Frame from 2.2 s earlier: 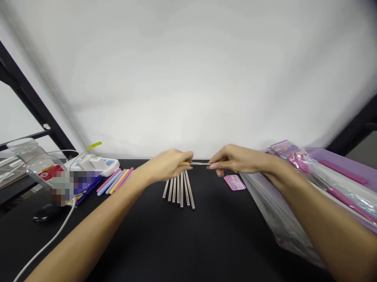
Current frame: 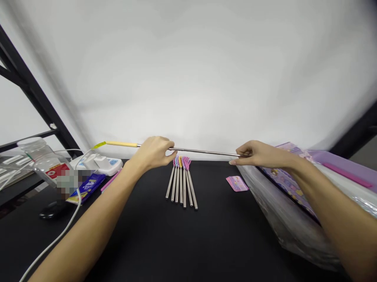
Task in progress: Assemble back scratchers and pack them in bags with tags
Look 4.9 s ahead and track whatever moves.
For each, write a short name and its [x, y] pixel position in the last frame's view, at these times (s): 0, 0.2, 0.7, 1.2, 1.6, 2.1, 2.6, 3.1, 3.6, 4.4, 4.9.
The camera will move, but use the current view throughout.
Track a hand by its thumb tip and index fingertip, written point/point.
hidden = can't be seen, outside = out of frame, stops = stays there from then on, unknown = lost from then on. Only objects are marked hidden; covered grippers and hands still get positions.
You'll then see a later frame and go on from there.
yellow telescopic back scratcher: [186, 150] [153, 145] [148, 145] [159, 147] [178, 147] [186, 148] [201, 151] [205, 157] [194, 155] [220, 153] [229, 150]
left hand: [177, 151]/[172, 154] [186, 151]/[182, 152] [185, 151]/[182, 153] [180, 150]/[178, 151] [168, 144]/[166, 145] [168, 147]/[165, 147] [166, 149]/[165, 150] [198, 160]/[196, 154] [183, 152]/[189, 149] [177, 146]/[179, 147] [177, 149]/[177, 149]
right hand: [228, 164]/[249, 155] [214, 165]/[234, 159] [212, 162]/[231, 159] [220, 159]/[240, 159] [231, 158]/[247, 159] [228, 157]/[244, 159] [230, 159]/[242, 161] [207, 160]/[219, 167] [215, 156]/[236, 165] [218, 153]/[227, 160] [230, 149]/[238, 157]

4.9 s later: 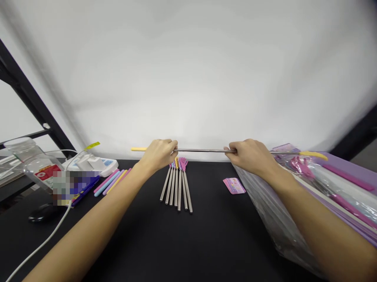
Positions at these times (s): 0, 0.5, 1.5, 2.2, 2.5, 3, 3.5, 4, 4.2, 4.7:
yellow telescopic back scratcher: [227, 151] [207, 147] [194, 144] [198, 157] [210, 154] [203, 152] [199, 156] [197, 157] [208, 143] [217, 150]
left hand: [173, 150]/[174, 150] [189, 146]/[187, 147] [163, 139]/[162, 140] [182, 155]/[181, 155] [167, 150]/[166, 150] [169, 154]/[166, 154] [174, 161]/[170, 160] [184, 160]/[178, 159] [149, 147]/[145, 148] [154, 151]/[155, 153]
right hand: [228, 150]/[236, 159] [227, 147]/[234, 155] [240, 145]/[253, 154] [218, 153]/[222, 160] [228, 153]/[231, 159] [221, 156]/[227, 161] [224, 156]/[230, 162] [214, 150]/[222, 160] [264, 141]/[272, 147] [275, 152]/[279, 158]

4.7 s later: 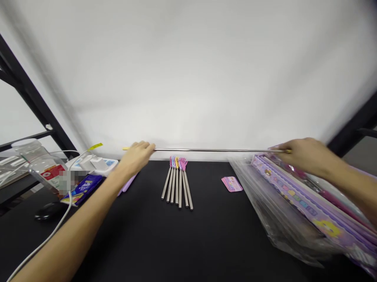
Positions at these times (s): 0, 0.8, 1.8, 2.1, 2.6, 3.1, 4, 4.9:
yellow telescopic back scratcher: [215, 150] [203, 159] [219, 177] [223, 179] [213, 164] [241, 148] [226, 167] [229, 167]
clear plastic bag: hidden hidden [258, 188] [234, 166] [220, 141] [197, 128] [189, 128] [179, 127]
left hand: [156, 151]/[156, 153] [215, 160]/[212, 168] [236, 181]/[230, 189] [238, 184]/[236, 192] [227, 165]/[222, 168] [208, 146]/[211, 154] [200, 148]/[198, 146] [208, 153]/[205, 148]
right hand: [270, 153]/[273, 158] [218, 158]/[214, 155] [258, 168]/[256, 169] [228, 155]/[235, 154] [226, 162]/[226, 162] [239, 124]/[236, 132] [213, 165]/[208, 166] [212, 157]/[213, 160]

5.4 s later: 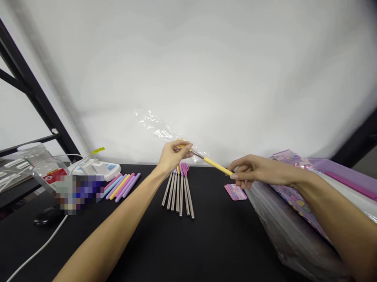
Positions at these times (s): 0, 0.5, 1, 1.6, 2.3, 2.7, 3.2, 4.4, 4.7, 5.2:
yellow telescopic back scratcher: [204, 158] [195, 150] [191, 146] [199, 152] [208, 180] [210, 199] [216, 219] [204, 230] [203, 234] [203, 235]
clear plastic bag: [171, 137] [190, 147] [190, 145] [197, 149] [207, 175] [211, 199] [219, 221] [207, 230] [206, 234] [205, 235]
left hand: [198, 145]/[195, 146] [215, 159]/[214, 160] [211, 162]/[209, 162] [218, 175]/[217, 156] [200, 145]/[195, 138] [205, 158]/[201, 142] [215, 172]/[211, 147] [213, 186]/[218, 165] [210, 190]/[218, 165] [212, 191]/[220, 168]
right hand: [230, 180]/[230, 180] [217, 174]/[225, 167] [224, 186]/[215, 170] [214, 167]/[216, 160] [222, 207]/[223, 198] [215, 196]/[214, 192] [212, 164]/[211, 156] [222, 169]/[225, 168] [246, 204]/[230, 184] [239, 203]/[231, 184]

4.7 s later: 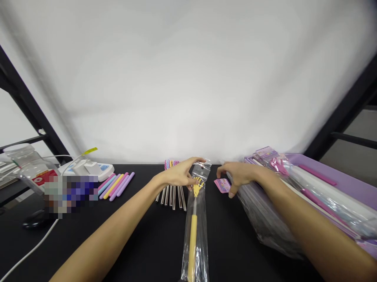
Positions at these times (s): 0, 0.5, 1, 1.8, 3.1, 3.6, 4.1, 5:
yellow telescopic back scratcher: [194, 224] [194, 225] [194, 226] [194, 226] [192, 226] [192, 222] [194, 223] [198, 212]
clear plastic bag: [196, 224] [196, 225] [195, 226] [196, 226] [193, 226] [193, 222] [195, 223] [201, 213]
pink paper tag: [223, 185] [222, 186] [221, 185] [221, 185] [203, 161] [200, 164] [199, 169] [189, 161]
left hand: [200, 184]/[207, 162] [201, 185]/[208, 164] [200, 186]/[209, 166] [200, 188]/[210, 167] [202, 185]/[206, 155] [201, 183]/[203, 150] [202, 183]/[203, 151] [199, 170]/[197, 147]
right hand: [231, 196]/[219, 179] [226, 195]/[220, 179] [226, 195]/[221, 179] [225, 196]/[220, 180] [206, 163]/[209, 164] [205, 165]/[203, 165] [205, 163]/[207, 162] [201, 168]/[211, 164]

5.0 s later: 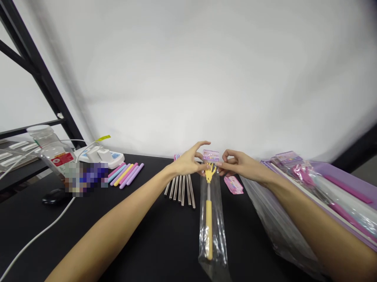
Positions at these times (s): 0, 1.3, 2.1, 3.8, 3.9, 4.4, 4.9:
yellow telescopic back scratcher: [209, 210] [359, 207] [354, 206] [360, 195] [356, 203] [355, 206] [355, 206]
clear plastic bag: [211, 211] [360, 206] [357, 206] [361, 196] [359, 203] [356, 207] [356, 206]
pink paper tag: [211, 157] [309, 161] [308, 159] [320, 147] [303, 155] [304, 161] [307, 161]
left hand: [213, 167]/[212, 143] [325, 207]/[332, 202] [303, 198]/[310, 181] [306, 200]/[307, 187] [306, 200]/[306, 187] [308, 201]/[307, 187] [305, 198]/[307, 179]
right hand: [216, 165]/[226, 163] [335, 197]/[333, 189] [334, 187]/[336, 177] [341, 184]/[343, 172] [340, 193]/[341, 179] [333, 194]/[334, 192] [330, 176]/[335, 179]

